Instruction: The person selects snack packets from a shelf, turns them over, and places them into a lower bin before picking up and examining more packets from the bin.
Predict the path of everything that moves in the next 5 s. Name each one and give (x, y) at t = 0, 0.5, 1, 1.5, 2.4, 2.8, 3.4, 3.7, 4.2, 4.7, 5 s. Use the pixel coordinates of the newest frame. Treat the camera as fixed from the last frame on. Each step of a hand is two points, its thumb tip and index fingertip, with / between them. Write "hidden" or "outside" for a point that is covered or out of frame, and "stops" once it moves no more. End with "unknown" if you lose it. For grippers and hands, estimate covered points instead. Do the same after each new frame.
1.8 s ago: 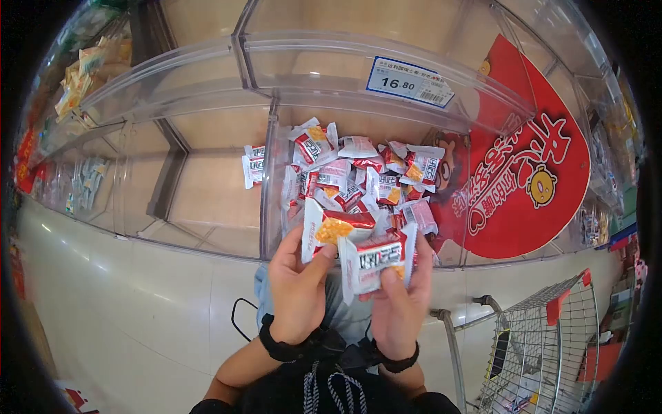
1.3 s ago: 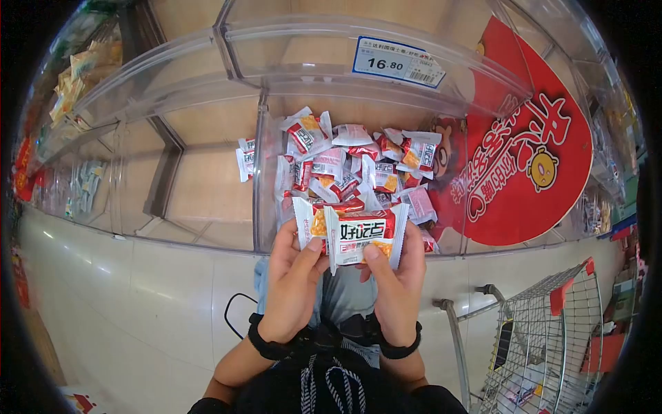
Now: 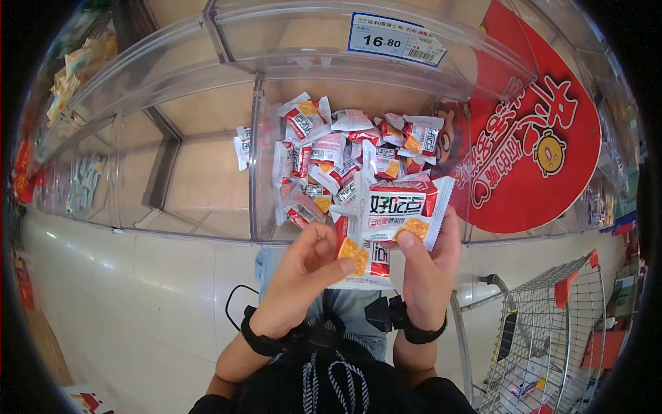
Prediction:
white and red biscuit packet: (360, 254) (316, 210) (307, 218) (308, 221) (316, 219) (347, 229) (215, 246) (224, 239) (249, 222) hidden hidden
white and red biscuit packet: (403, 210) (379, 221) (373, 220) (376, 215) (369, 226) (355, 260) (237, 256) (249, 253) (268, 235) (295, 239) (294, 231)
white and red biscuit packet: hidden hidden hidden hidden hidden (358, 195) (358, 195) (354, 200) (367, 165) (345, 235) (340, 240)
left hand: (351, 270)/(340, 232) (346, 247)/(338, 218) (329, 250)/(339, 223) (313, 248)/(339, 223) (337, 255)/(323, 217) (338, 303)/(306, 218) (239, 278)/(224, 243) (252, 274)/(242, 237) (271, 255)/(245, 211) (320, 255)/(287, 199) (308, 252)/(304, 209)
right hand: (405, 230)/(423, 202) (386, 247)/(405, 220) (377, 242)/(398, 217) (381, 239)/(394, 214) (378, 244)/(395, 197) (360, 282)/(379, 235) (373, 178)/(377, 154) (359, 195)/(374, 174) (391, 155)/(389, 145) (374, 261)/(370, 207) (354, 276)/(362, 207)

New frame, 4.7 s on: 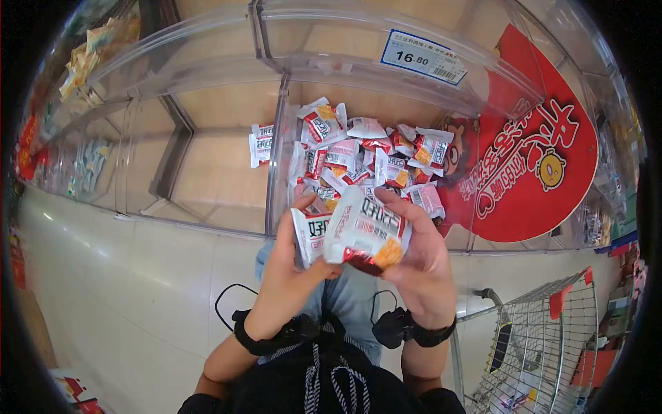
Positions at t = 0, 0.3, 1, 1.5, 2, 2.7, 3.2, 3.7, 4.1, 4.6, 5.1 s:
white and red biscuit packet: hidden hidden hidden hidden (254, 267) (204, 126) (262, 154) stops
white and red biscuit packet: (313, 235) (312, 227) (298, 235) (237, 243) (230, 292) (204, 129) (261, 161) (260, 164) (259, 167) stops
white and red biscuit packet: (367, 232) (361, 236) (331, 252) (256, 264) (235, 319) (206, 148) (253, 175) (255, 192) stops
left hand: (337, 252)/(307, 196) (325, 248)/(322, 208) (301, 247)/(309, 216) (261, 288)/(228, 221) (239, 332)/(195, 232) (202, 166)/(210, 132) (254, 187)/(270, 158) (261, 196)/(269, 155) (256, 201)/(267, 156) (295, 286)/(319, 228) (328, 295)/(355, 270)
right hand: (393, 257)/(390, 208) (371, 272)/(383, 207) (336, 290)/(343, 219) (270, 308)/(305, 190) (256, 324)/(248, 240) (285, 300)/(291, 227) (314, 325)/(307, 275) (318, 323)/(313, 279) (324, 318)/(321, 283) (425, 208)/(435, 182) (398, 149)/(406, 128)

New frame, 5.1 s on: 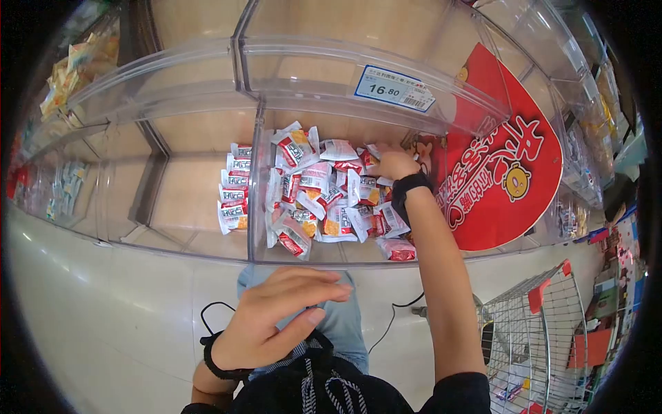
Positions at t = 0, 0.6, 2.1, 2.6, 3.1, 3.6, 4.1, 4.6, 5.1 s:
white and red biscuit packet: (412, 162) (347, 229) (315, 251) (316, 253) (306, 253) (308, 258) stops
white and red biscuit packet: hidden (372, 278) (387, 234) (383, 251) (361, 243) (364, 247) (363, 247) (365, 246) (368, 244)
left hand: (318, 314)/(339, 290) (333, 257)/(310, 215) (322, 272)/(300, 257) (321, 276)/(303, 253) (323, 276)/(305, 249) (331, 280)/(303, 263) (324, 282)/(298, 246) (331, 279)/(304, 260) (325, 281)/(299, 248)
right hand: (369, 169)/(376, 147) (365, 236)/(354, 221) (386, 253)/(410, 221) (395, 256)/(404, 225) (377, 247)/(384, 244) (381, 248)/(390, 251) (382, 249)/(388, 248) (382, 250)/(389, 245) (389, 250)/(388, 223)

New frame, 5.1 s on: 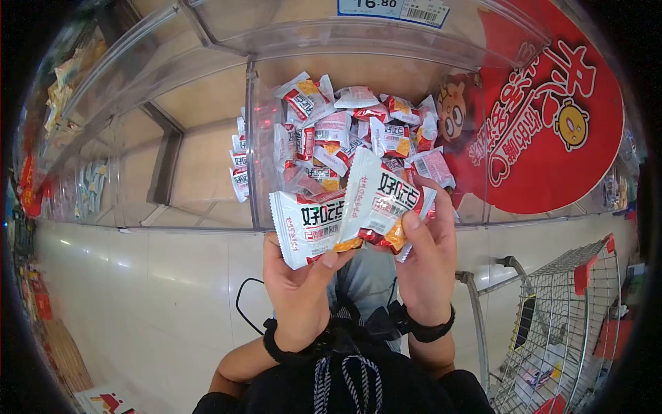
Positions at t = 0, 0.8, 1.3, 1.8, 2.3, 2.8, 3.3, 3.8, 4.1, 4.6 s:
white and red biscuit packet: (309, 227) (294, 221) (292, 251) (201, 171) (228, 180) (224, 183) (234, 179) stops
white and red biscuit packet: (384, 205) (348, 231) (318, 275) (208, 183) (239, 195) stops
left hand: (330, 253)/(301, 212) (333, 260)/(301, 229) (316, 289)/(278, 233) (222, 281)/(205, 254) (212, 282)/(208, 266) (219, 289)/(212, 273) (272, 286)/(286, 233) (374, 110)/(386, 73) (384, 158)/(389, 109) (385, 159)/(389, 121)
right hand: (411, 212)/(412, 177) (365, 245)/(380, 195) (333, 284)/(282, 213) (211, 182)/(201, 152) (230, 192)/(223, 164) (233, 196)/(239, 181) (426, 292)/(443, 278) (396, 313)/(406, 299) (391, 316)/(401, 302) (386, 320)/(396, 308)

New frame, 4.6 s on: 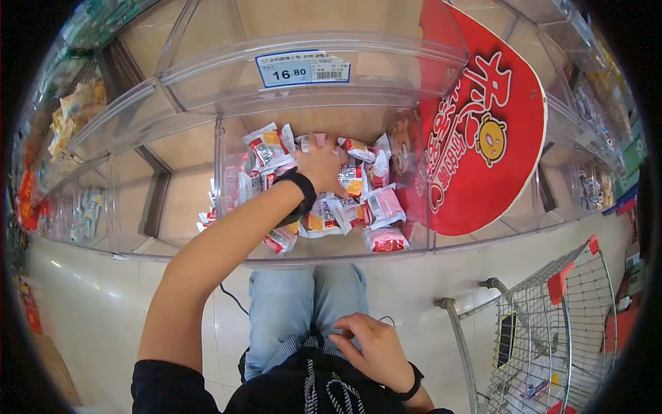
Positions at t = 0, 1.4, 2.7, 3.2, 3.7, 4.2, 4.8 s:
white and red biscuit packet: hidden (343, 230) (348, 240) (324, 250) (330, 248) (329, 246) (399, 233)
white and red biscuit packet: hidden (281, 244) (279, 248) (271, 250) (270, 255) (272, 257) (366, 228)
white and red biscuit packet: hidden (257, 263) (285, 283) (291, 287) (293, 290) (290, 293) (283, 259)
left hand: (340, 197)/(344, 162) (282, 277)/(269, 258) (260, 260)/(272, 253) (264, 265)/(274, 250) (257, 273)/(268, 248) (262, 275)/(270, 256) (272, 272)/(254, 244)
right hand: (335, 338)/(343, 328) (370, 241)/(357, 216) (370, 252)/(359, 227) (335, 253)/(337, 227) (343, 250)/(338, 229) (346, 247)/(328, 227) (421, 240)/(397, 220)

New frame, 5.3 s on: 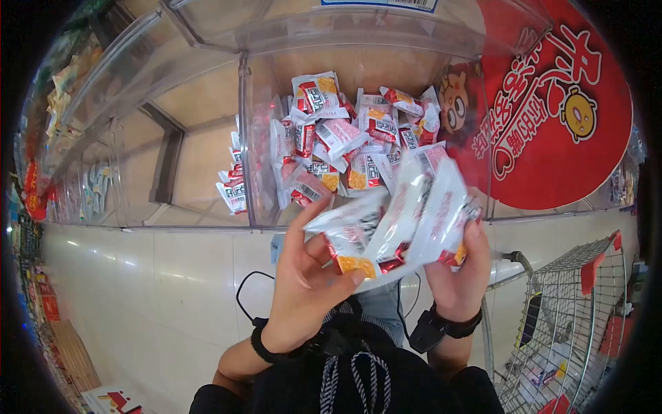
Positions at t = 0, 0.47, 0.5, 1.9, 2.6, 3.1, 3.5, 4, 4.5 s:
white and red biscuit packet: (445, 217) (450, 215) (446, 217) (399, 248) (262, 304) (167, 163) (224, 136) (211, 157) (198, 162)
white and red biscuit packet: (401, 212) (407, 200) (403, 201) (333, 237) (229, 284) (156, 156) (212, 132) (197, 150) hidden
white and red biscuit packet: (352, 236) (327, 229) (328, 229) (297, 233) (220, 262) (147, 148) (205, 131) (193, 148) hidden
left hand: (366, 273)/(331, 207) (347, 258)/(304, 234) (347, 259)/(304, 235) (345, 271)/(279, 215) (270, 330)/(219, 246) (179, 286)/(184, 247) (212, 270)/(208, 247) (225, 261)/(224, 242) (221, 265)/(224, 247)
right hand: (471, 224)/(456, 191) (476, 235)/(465, 194) (474, 236)/(465, 195) (420, 264)/(429, 212) (262, 335)/(201, 230) (175, 165)/(155, 135) (223, 149)/(218, 120) (204, 158)/(188, 136) (190, 170)/(176, 146)

